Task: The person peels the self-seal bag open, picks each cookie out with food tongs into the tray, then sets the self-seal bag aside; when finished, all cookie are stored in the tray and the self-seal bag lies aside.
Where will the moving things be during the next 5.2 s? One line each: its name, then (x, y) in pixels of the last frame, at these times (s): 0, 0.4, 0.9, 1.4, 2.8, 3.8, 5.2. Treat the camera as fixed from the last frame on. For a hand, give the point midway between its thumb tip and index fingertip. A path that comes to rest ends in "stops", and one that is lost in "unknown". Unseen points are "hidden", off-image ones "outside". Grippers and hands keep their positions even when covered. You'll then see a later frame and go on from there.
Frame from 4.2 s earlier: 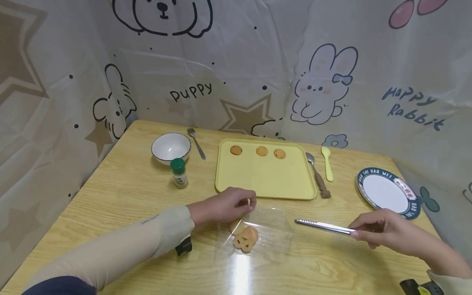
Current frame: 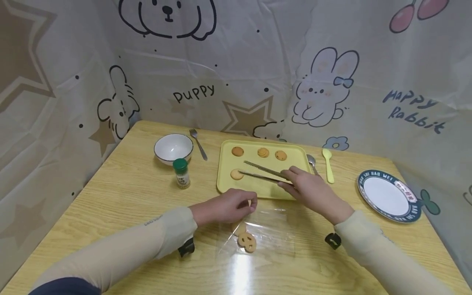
metal food tongs: (268, 175) (306, 182) (330, 229) (300, 235) (313, 230) (299, 180) (306, 184)
pretzel-shaped cookie: (247, 243) (247, 243) (247, 243) (247, 243) (276, 226) (269, 172) (267, 174)
right hand: (279, 181) (323, 191) (350, 232) (318, 236) (331, 234) (307, 188) (319, 192)

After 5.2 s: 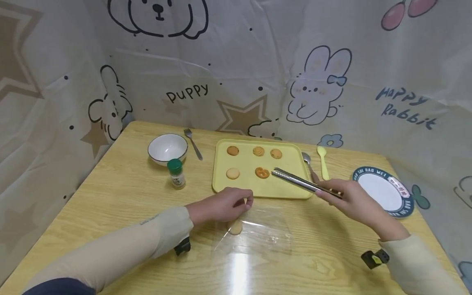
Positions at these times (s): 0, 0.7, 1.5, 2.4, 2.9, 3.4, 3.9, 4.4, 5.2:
metal food tongs: (301, 182) (324, 225) (279, 223) (269, 223) (304, 225) (330, 207) (306, 186) (303, 184) (354, 222)
round pale cookie: (235, 227) (235, 227) (235, 227) (238, 226) (270, 220) (299, 194) (284, 175) stops
right hand: (314, 190) (343, 228) (291, 222) (280, 223) (315, 226) (340, 212) (315, 193) (311, 192) (361, 228)

